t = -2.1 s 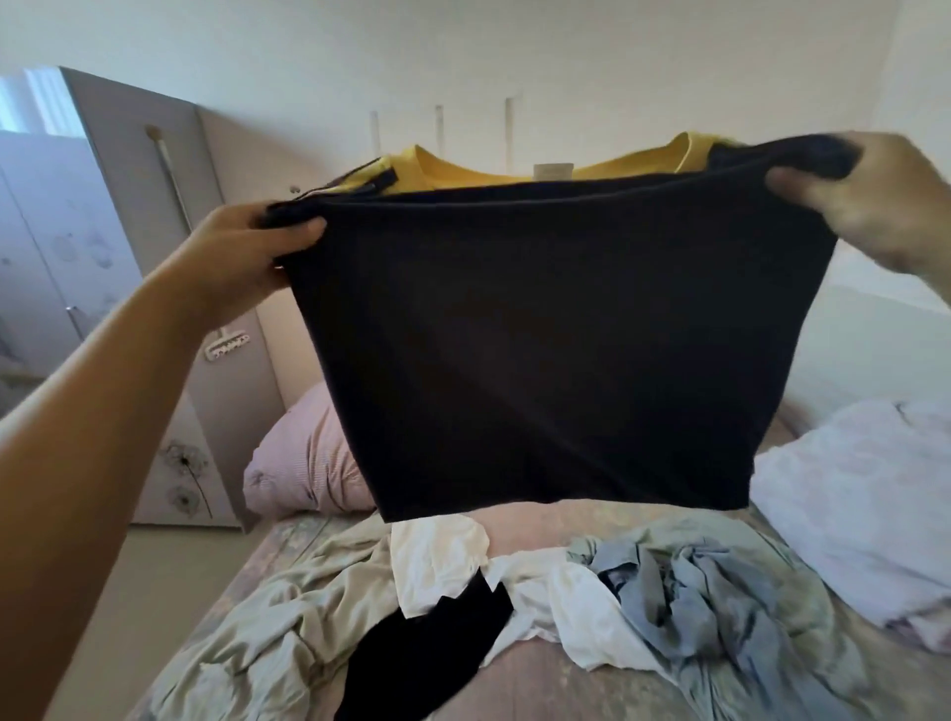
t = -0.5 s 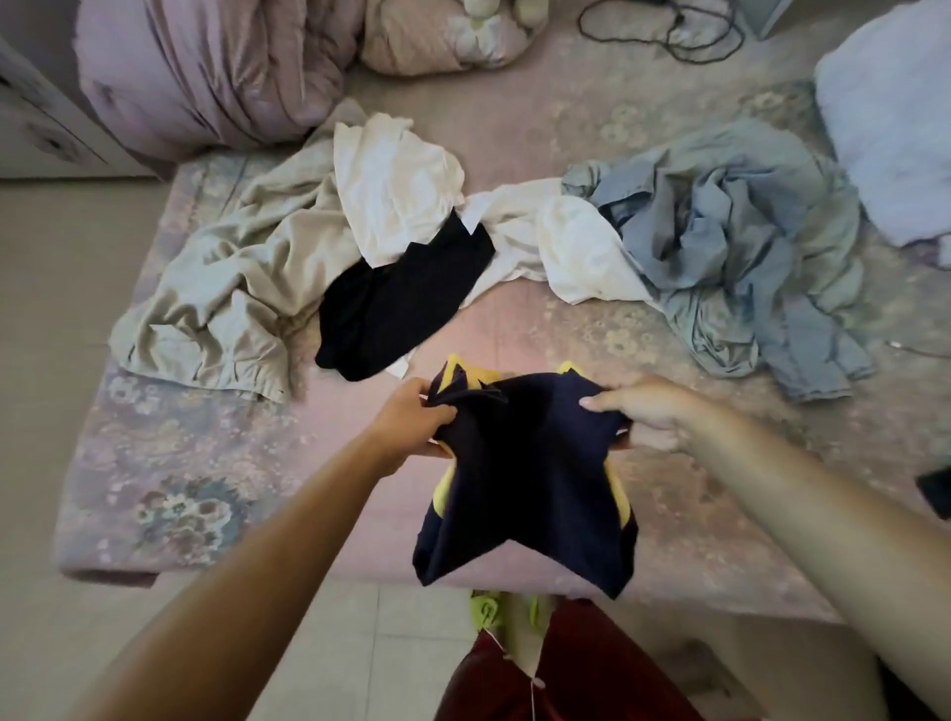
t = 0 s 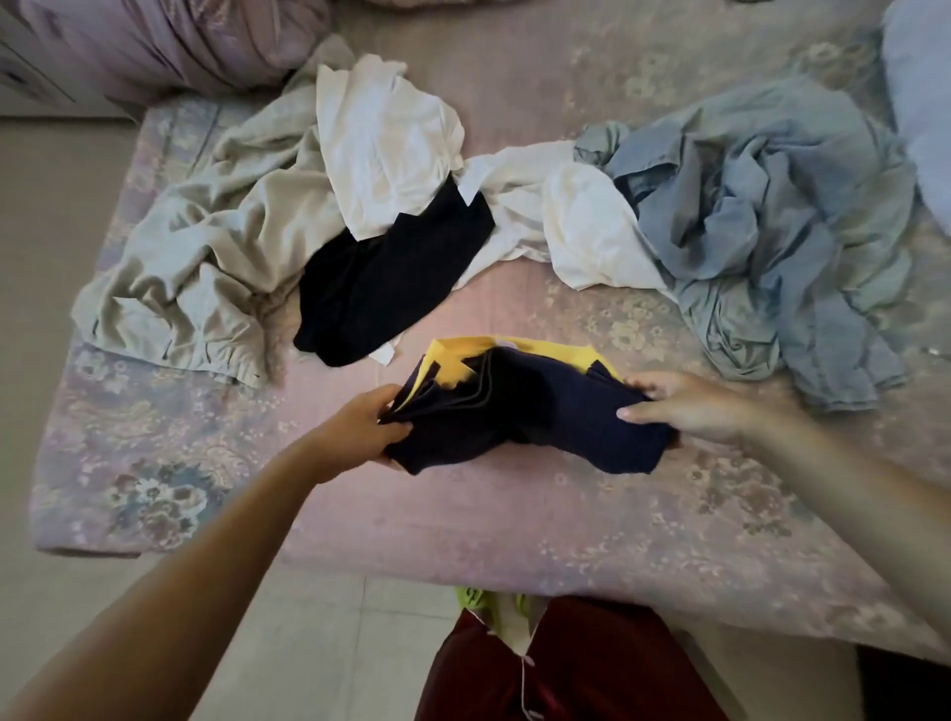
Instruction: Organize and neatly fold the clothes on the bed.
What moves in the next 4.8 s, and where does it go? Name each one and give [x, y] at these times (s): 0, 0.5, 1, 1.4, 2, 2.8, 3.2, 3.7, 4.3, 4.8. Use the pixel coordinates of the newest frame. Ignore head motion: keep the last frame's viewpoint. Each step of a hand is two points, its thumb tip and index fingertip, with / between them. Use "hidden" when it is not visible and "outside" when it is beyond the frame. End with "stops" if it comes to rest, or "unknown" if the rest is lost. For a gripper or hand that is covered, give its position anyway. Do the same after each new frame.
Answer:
navy and yellow T-shirt: [523, 404] [527, 431] [517, 426] [519, 422] [529, 415] [577, 422] [565, 424] [569, 410] [569, 420] [562, 383]
left hand: [406, 428]/[422, 409] [391, 378]/[396, 373] [416, 353]/[403, 336] [410, 364]/[390, 355] [449, 337]/[448, 309] [616, 339]/[613, 309] [598, 405]/[617, 385] [542, 470]/[570, 433] [538, 469]/[555, 453] [511, 369]/[512, 382]
right hand: [619, 417]/[599, 400] [633, 366]/[628, 363] [601, 354]/[600, 322] [404, 537]/[422, 472] [490, 479]/[485, 479] [629, 489]/[639, 488] [582, 452]/[606, 429] [603, 517]/[593, 463] [609, 471]/[598, 466] [617, 368]/[610, 380]

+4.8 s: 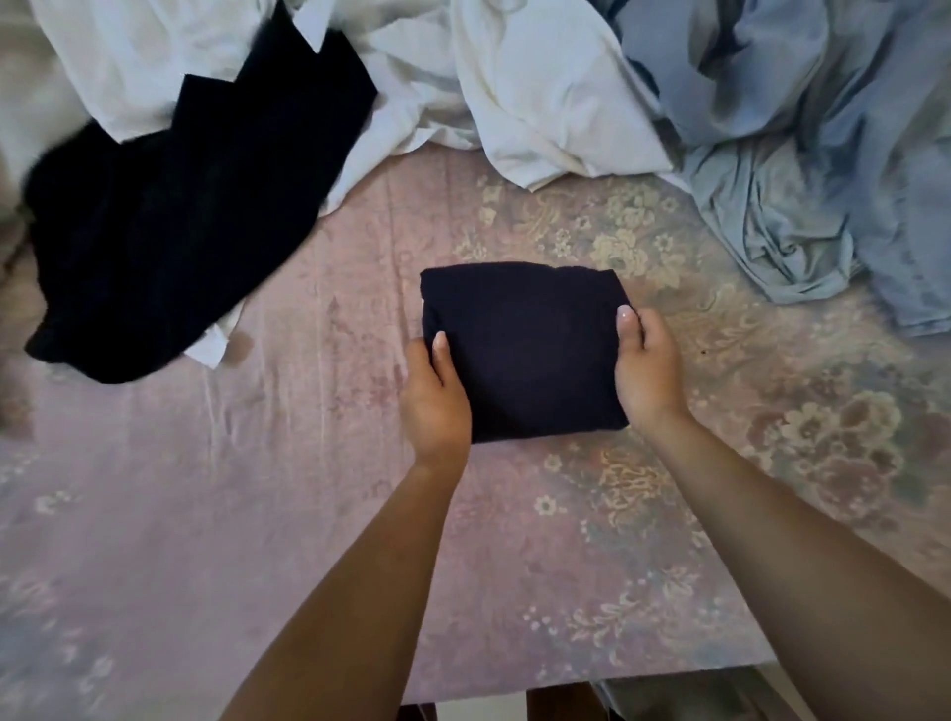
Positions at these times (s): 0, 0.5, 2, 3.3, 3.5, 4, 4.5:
navy and yellow T-shirt: [528, 351] [529, 358] [529, 358] [521, 349] [522, 349] [526, 348] [383, 387]
left hand: [436, 340]/[443, 361] [420, 285]/[400, 279] [410, 307]/[419, 331] [503, 355]/[498, 308] [505, 352]/[501, 306] [506, 431]/[515, 360] [324, 467]/[370, 415]
right hand: [619, 310]/[608, 332] [597, 247]/[595, 286] [633, 285]/[620, 335] [534, 344]/[547, 292] [529, 342]/[544, 287] [581, 391]/[550, 337] [495, 500]/[428, 404]

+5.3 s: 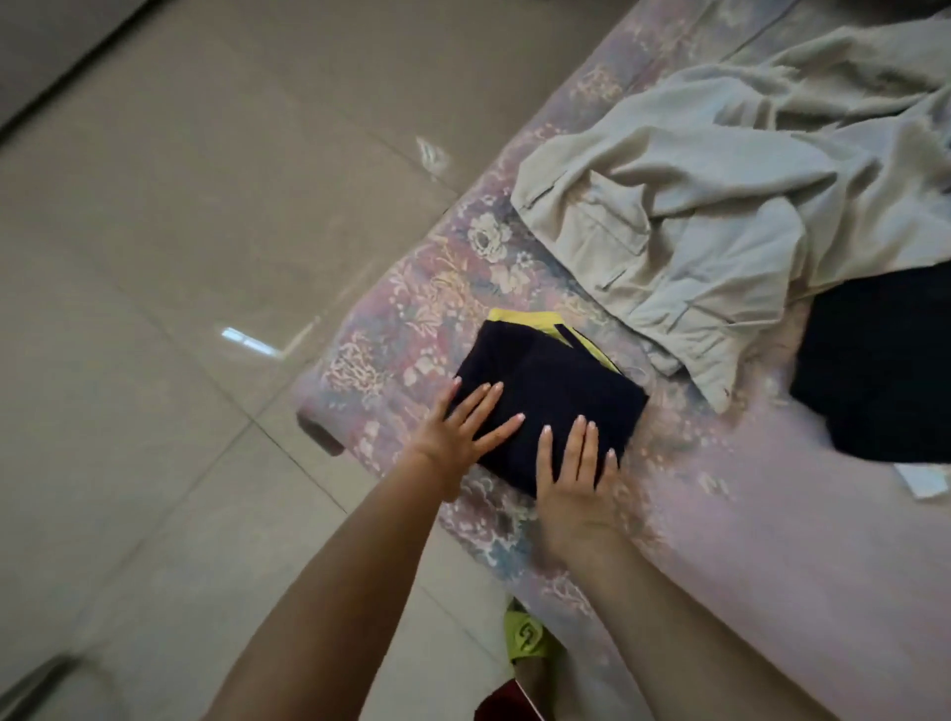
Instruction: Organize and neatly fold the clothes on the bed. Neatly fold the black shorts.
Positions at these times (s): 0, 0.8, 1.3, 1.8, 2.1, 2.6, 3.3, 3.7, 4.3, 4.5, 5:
navy and yellow T-shirt: [550, 398] [525, 404] [525, 404] [525, 404] [525, 404] [525, 404] [525, 404] hidden hidden hidden hidden
black drawstring shorts: [884, 364] [884, 364] [884, 364] [884, 364] outside outside hidden hidden hidden hidden hidden
left hand: [470, 467]/[523, 405] [605, 476]/[599, 458] outside [906, 596]/[861, 522] [868, 571]/[833, 508] [900, 564]/[838, 500] unknown
right hand: [542, 486]/[562, 413] [670, 506]/[671, 473] outside [943, 460]/outside [901, 456]/[881, 427] outside unknown

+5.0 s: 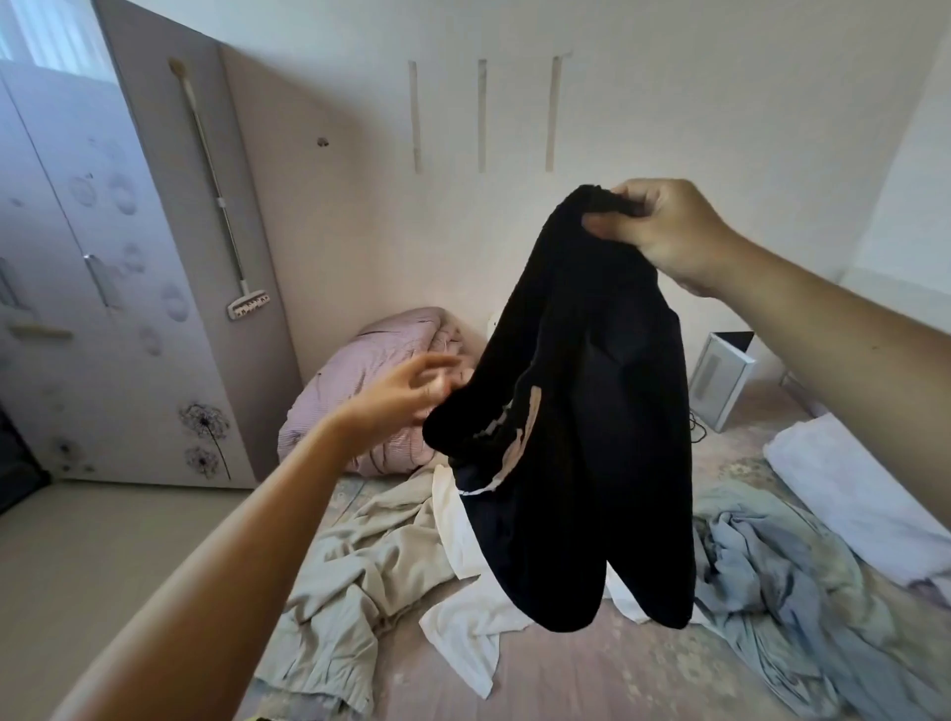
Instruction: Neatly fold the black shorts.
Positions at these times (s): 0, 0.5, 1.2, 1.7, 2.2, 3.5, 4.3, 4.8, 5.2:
black drawstring shorts: [580, 416] [585, 430] [598, 404] [593, 372] [588, 375] [581, 370] [602, 385] [614, 431] [613, 442]
left hand: [465, 374]/[466, 357] [451, 365]/[459, 375] [502, 287]/[494, 222] [485, 218]/[483, 185] [490, 227]/[484, 178] [415, 221]/[402, 211] [490, 250]/[482, 260] [563, 291]/[559, 301] [592, 302]/[617, 305]
right hand: [579, 228]/[585, 221] [707, 181]/[695, 196] [787, 217]/[770, 209] [771, 235]/[796, 218] [767, 198]/[790, 193] [832, 216]/[840, 208] [732, 249]/[723, 258] [627, 296]/[627, 305] [625, 294]/[614, 300]

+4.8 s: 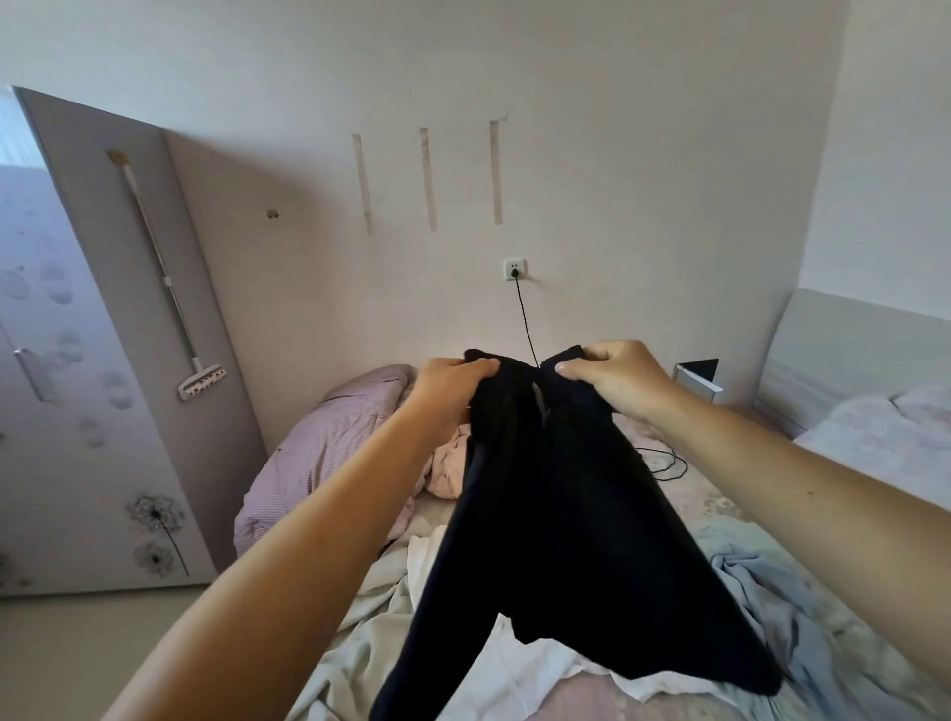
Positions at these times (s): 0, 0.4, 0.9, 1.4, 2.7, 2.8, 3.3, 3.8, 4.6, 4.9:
black drawstring shorts: [565, 520] [563, 537] [567, 523] [551, 547] [583, 606] [583, 597] outside outside outside outside
left hand: [493, 367]/[492, 378] [522, 379]/[550, 381] [510, 401]/[519, 358] [504, 410]/[494, 387] [550, 558]/[545, 527] [554, 562]/[546, 535] outside outside outside outside
right hand: [560, 368]/[563, 377] [558, 366]/[547, 374] [564, 364]/[560, 352] [592, 343]/[573, 348] [611, 549]/[616, 529] [611, 552]/[617, 534] outside outside outside outside

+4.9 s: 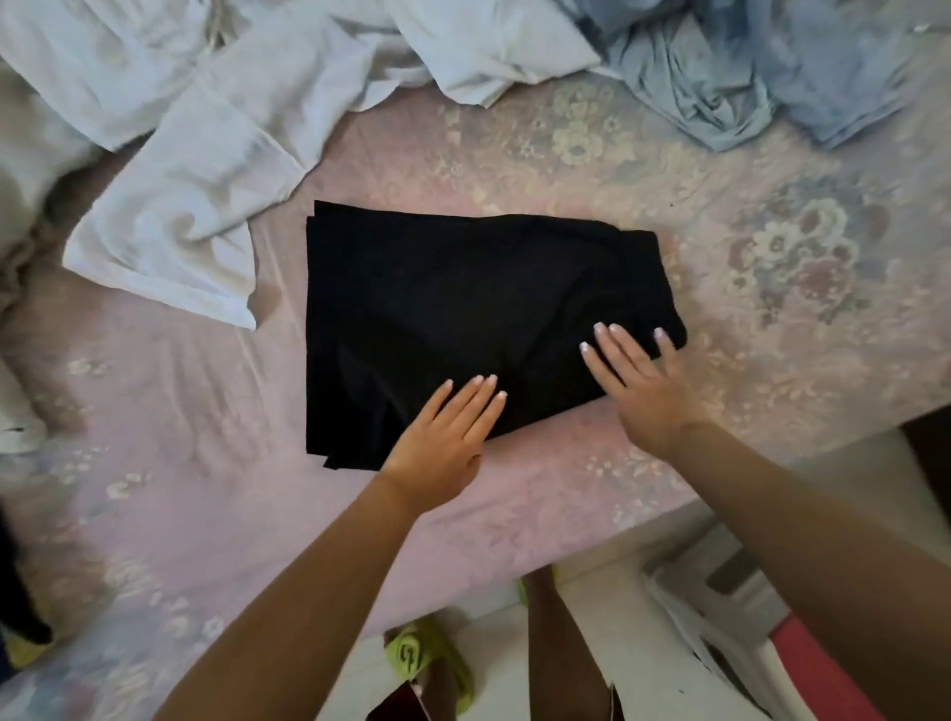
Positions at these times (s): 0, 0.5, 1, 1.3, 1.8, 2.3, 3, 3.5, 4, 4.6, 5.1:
black drawstring shorts: [478, 320] [481, 319] [477, 326] [476, 331] [480, 326] [529, 387] [571, 356] [563, 356] [562, 346] [586, 310] [585, 295]
left hand: [469, 456]/[488, 392] [337, 469]/[367, 418] [354, 402]/[329, 390] [354, 402]/[318, 383] [327, 463]/[353, 429] [386, 480]/[439, 450] [460, 350]/[447, 374] [464, 370]/[456, 343] [442, 395]/[469, 377] [502, 280]/[501, 285] [495, 259]/[481, 279]
right hand: [621, 399]/[583, 344] [508, 448]/[487, 403] [509, 375]/[531, 350] [413, 450]/[400, 399] [420, 440]/[404, 402] [547, 488]/[519, 476] [619, 456]/[614, 453] [618, 444]/[636, 447] [614, 469]/[601, 429] [660, 359]/[662, 349] [691, 299]/[673, 316]

